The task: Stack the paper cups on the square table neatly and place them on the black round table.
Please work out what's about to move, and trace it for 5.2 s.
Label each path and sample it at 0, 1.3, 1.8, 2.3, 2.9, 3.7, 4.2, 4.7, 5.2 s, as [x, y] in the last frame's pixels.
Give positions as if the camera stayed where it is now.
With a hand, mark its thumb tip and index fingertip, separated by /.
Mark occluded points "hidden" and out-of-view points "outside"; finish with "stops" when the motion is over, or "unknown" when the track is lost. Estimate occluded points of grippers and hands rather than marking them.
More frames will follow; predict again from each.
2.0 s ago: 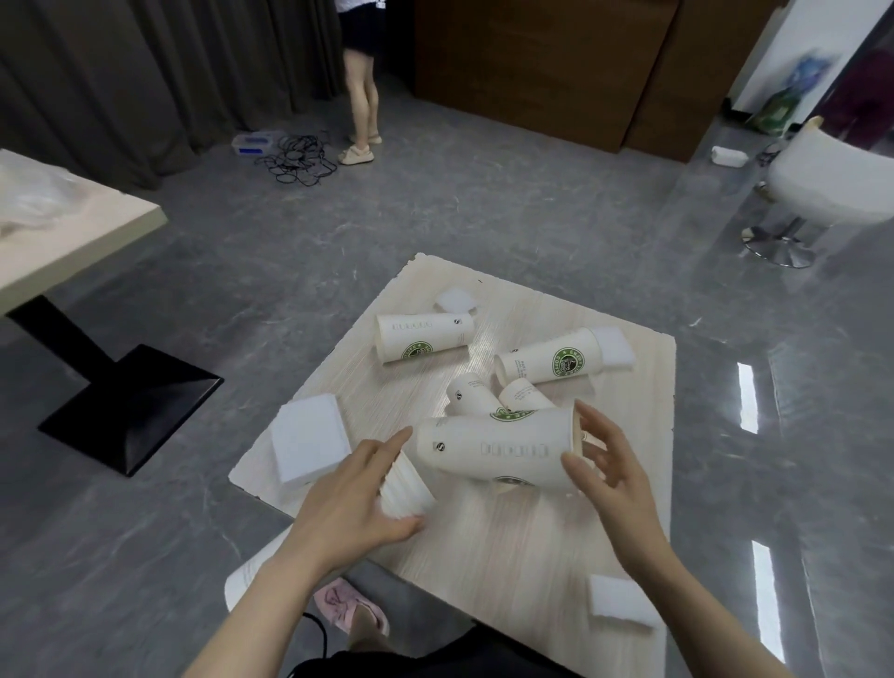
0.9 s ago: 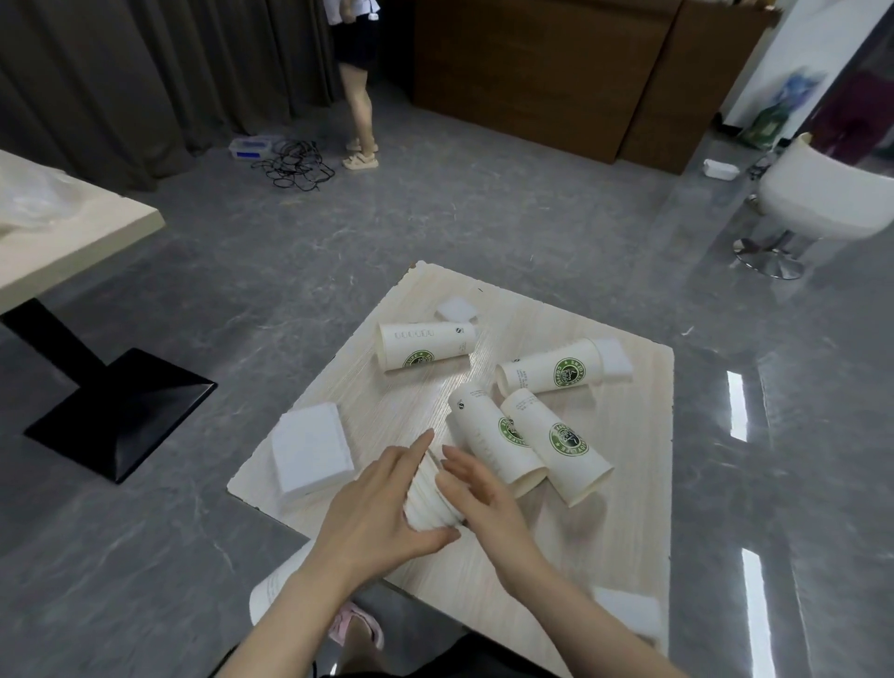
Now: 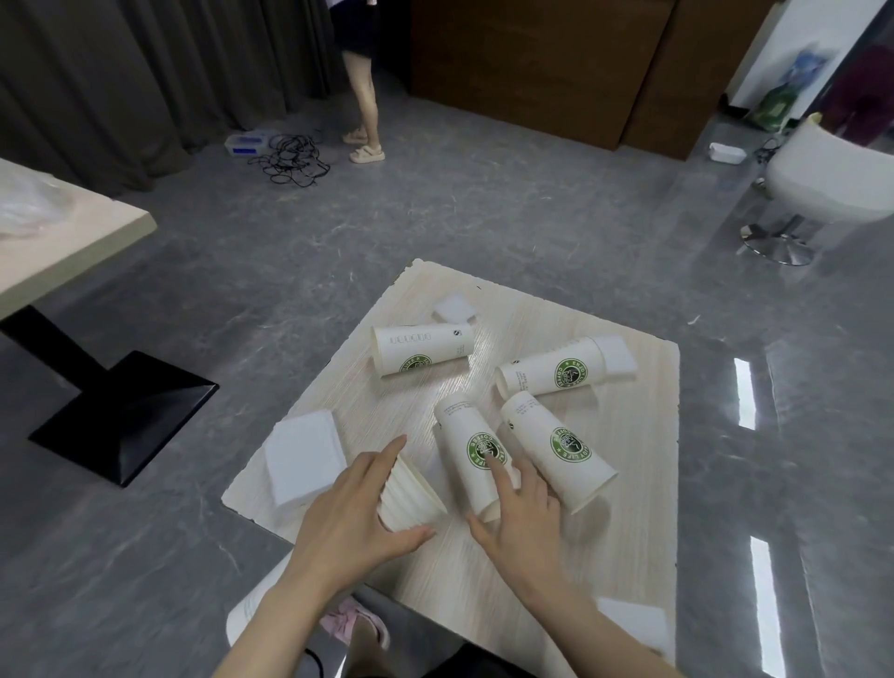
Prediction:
stack of white paper cups: [342, 542] [377, 544] [391, 540] [388, 525] [384, 527] [385, 534] [392, 529] [379, 464] [351, 436]
white paper cup with green logo: [476, 454] [472, 513] hidden hidden hidden hidden hidden hidden hidden
white paper cup with green logo: [559, 449] [559, 449] [559, 449] [555, 449] [565, 450] [540, 457] hidden hidden hidden
left hand: [437, 531]/[405, 430] [471, 557]/[451, 436] [497, 540]/[476, 419] [481, 524]/[461, 413] [477, 527]/[459, 413] [485, 535]/[469, 421] [488, 534]/[478, 420] [458, 481]/[447, 373] [427, 450]/[416, 351]
right hand: [469, 529]/[492, 469] [477, 486]/[484, 436] [481, 487]/[491, 441] [555, 503]/[582, 446] [573, 485]/[613, 434] [590, 435]/[577, 399] [494, 477]/[489, 428] [554, 370]/[570, 343] [571, 377]/[573, 349]

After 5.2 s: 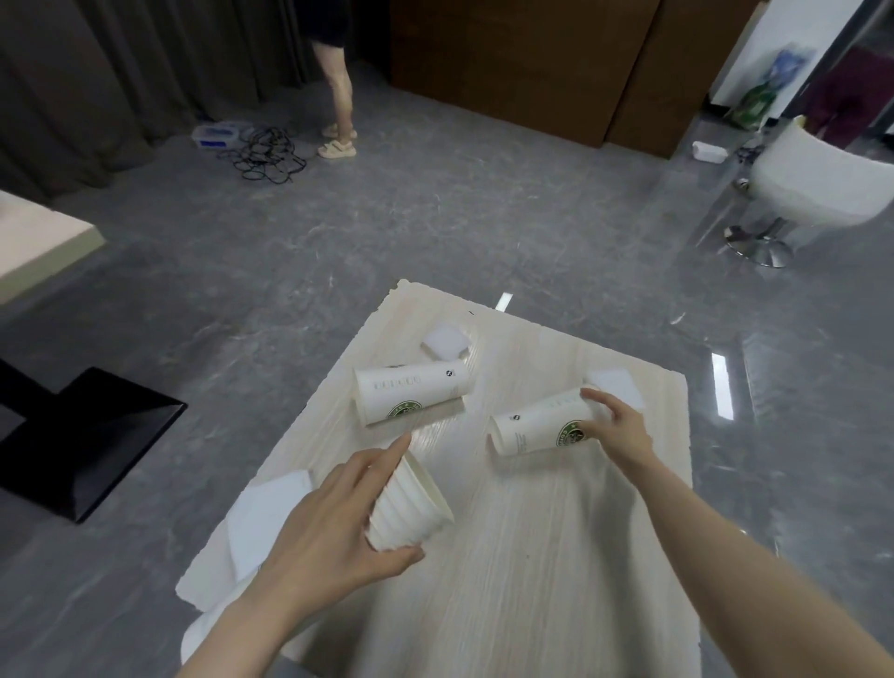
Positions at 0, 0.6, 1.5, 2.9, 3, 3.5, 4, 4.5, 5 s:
stack of white paper cups: [328, 552] [323, 578] [323, 577] [236, 528] [235, 529] [267, 541] [309, 565] [329, 576] [370, 552]
white paper cup with green logo: [411, 390] [411, 390] [411, 390] [411, 403] [411, 426] [450, 455] [458, 420] [467, 409] hidden
left hand: [423, 559]/[407, 433] [426, 570]/[405, 442] [426, 565]/[390, 440] [316, 507]/[267, 408] [314, 509]/[265, 410] [341, 516]/[297, 413] [387, 536]/[344, 421] [421, 544]/[375, 420] [449, 539]/[404, 405]
right hand: [578, 426]/[579, 393] [585, 422]/[583, 381] [439, 495]/[427, 441] [366, 417]/[346, 382] [360, 427]/[355, 388] [408, 424]/[419, 418] [502, 393]/[511, 402] [542, 400]/[545, 396] [481, 465]/[468, 416]

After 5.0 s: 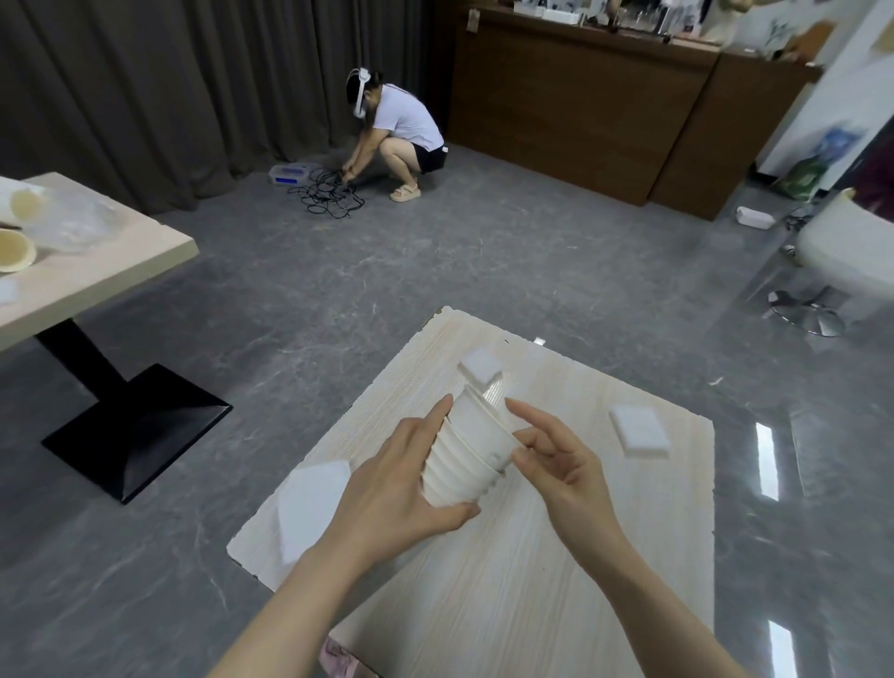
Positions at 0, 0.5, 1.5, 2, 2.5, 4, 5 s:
stack of white paper cups: [412, 510] [436, 511] outside hidden hidden hidden hidden
left hand: [478, 511]/[451, 392] [496, 481]/[440, 366] outside unknown
right hand: [511, 451]/[505, 405] [499, 486]/[519, 427] outside unknown

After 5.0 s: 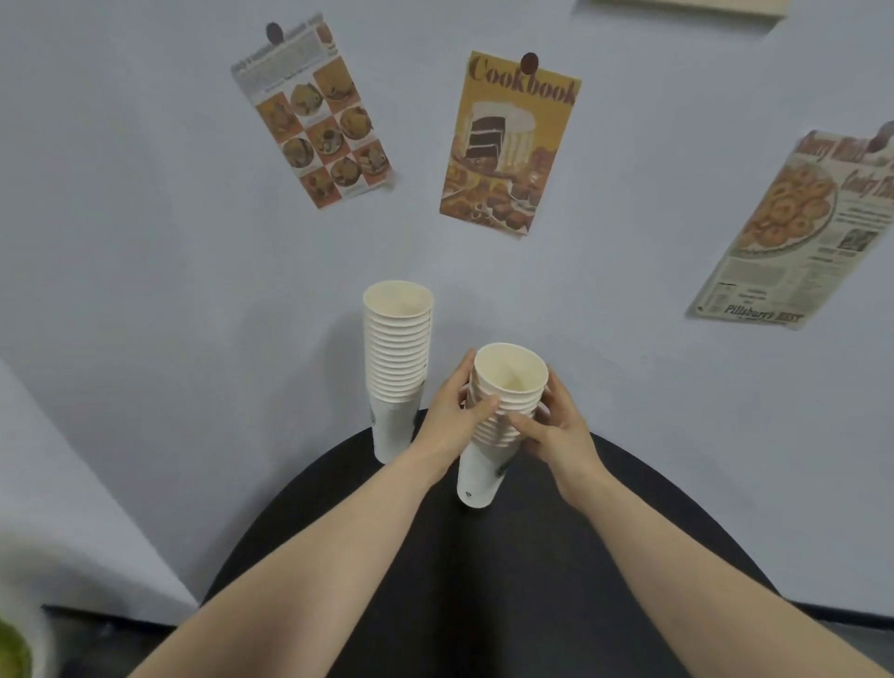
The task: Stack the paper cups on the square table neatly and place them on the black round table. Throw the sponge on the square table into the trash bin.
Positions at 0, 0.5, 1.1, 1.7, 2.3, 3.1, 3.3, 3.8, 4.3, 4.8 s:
stack of white paper cups: [497, 424] [481, 398] [469, 398] [469, 398] [466, 408] stops
left hand: [500, 396]/[478, 347] [483, 369]/[460, 330] [474, 372]/[442, 334] [474, 379]/[443, 344] outside/[533, 659] unknown
right hand: [507, 417]/[530, 363] [491, 390]/[510, 342] [475, 388]/[492, 344] [491, 401]/[511, 358] outside unknown

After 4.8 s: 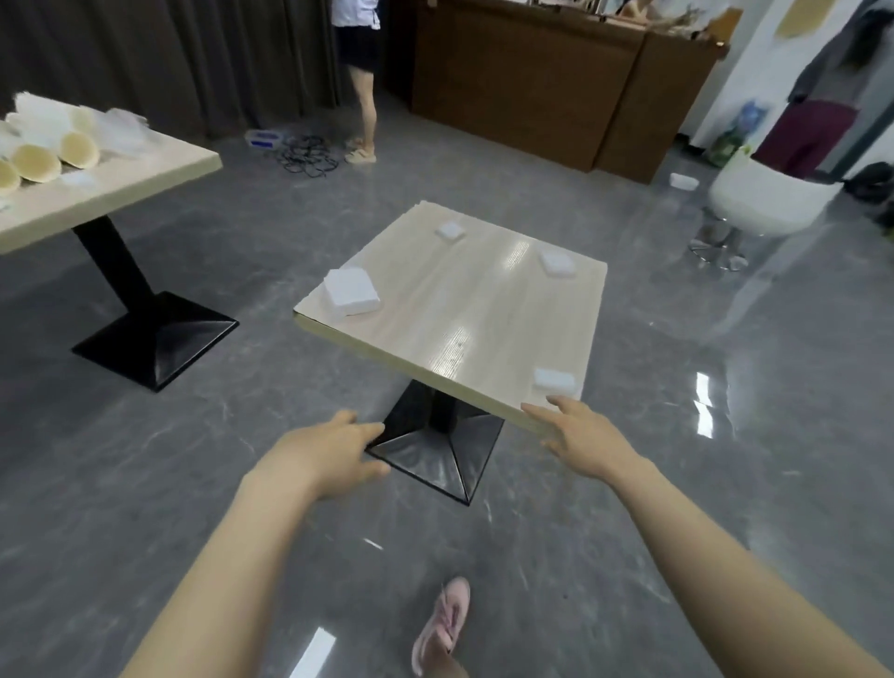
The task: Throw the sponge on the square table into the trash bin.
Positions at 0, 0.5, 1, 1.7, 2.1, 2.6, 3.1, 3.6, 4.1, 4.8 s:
large white sponge block: [351, 289] [351, 289] [352, 285] [373, 285] [464, 286] [534, 514] outside hidden hidden hidden
small white rectangular sponge: [555, 380] [522, 359] [490, 339] [465, 306] [526, 350] outside hidden hidden hidden hidden
left hand: [391, 458]/[387, 416] [394, 350]/[391, 332] [361, 308]/[371, 265] [372, 301]/[393, 276] [446, 302]/[485, 282] [471, 548]/[554, 554] outside unknown
right hand: [543, 434]/[522, 398] [565, 383]/[530, 363] [490, 341]/[478, 310] [469, 314]/[455, 288] [512, 361]/[509, 332] outside/[530, 674] unknown

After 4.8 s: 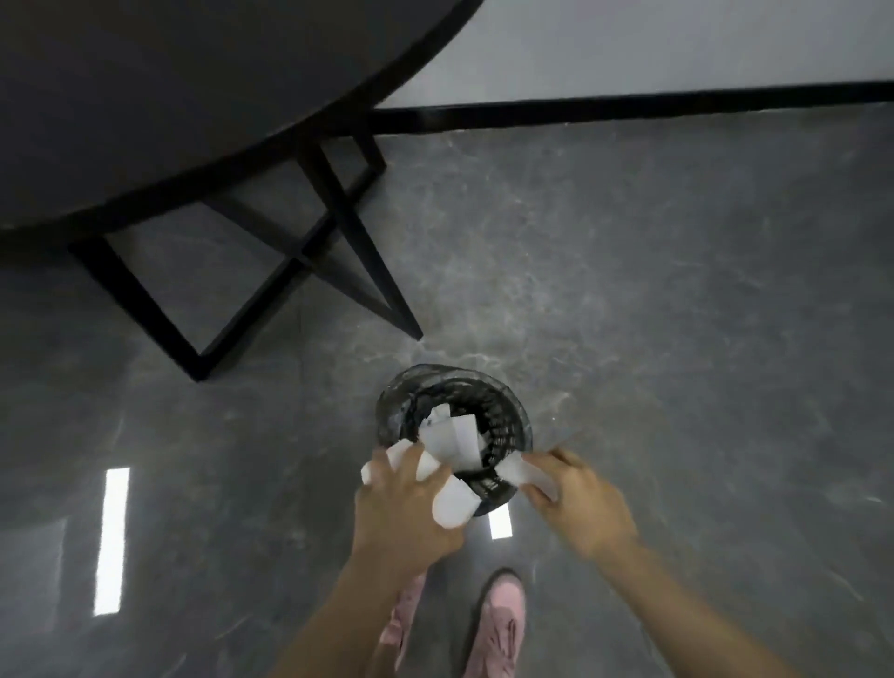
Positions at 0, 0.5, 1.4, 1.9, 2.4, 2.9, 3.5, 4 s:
large white sponge block: [425, 484] [449, 452] [626, 587] hidden hidden hidden hidden hidden
small white rectangular sponge: [527, 472] [495, 444] [739, 590] hidden hidden hidden hidden hidden
left hand: [463, 525]/[449, 459] [464, 485]/[460, 431] outside unknown
right hand: [523, 479]/[517, 446] [496, 446]/[498, 422] outside unknown

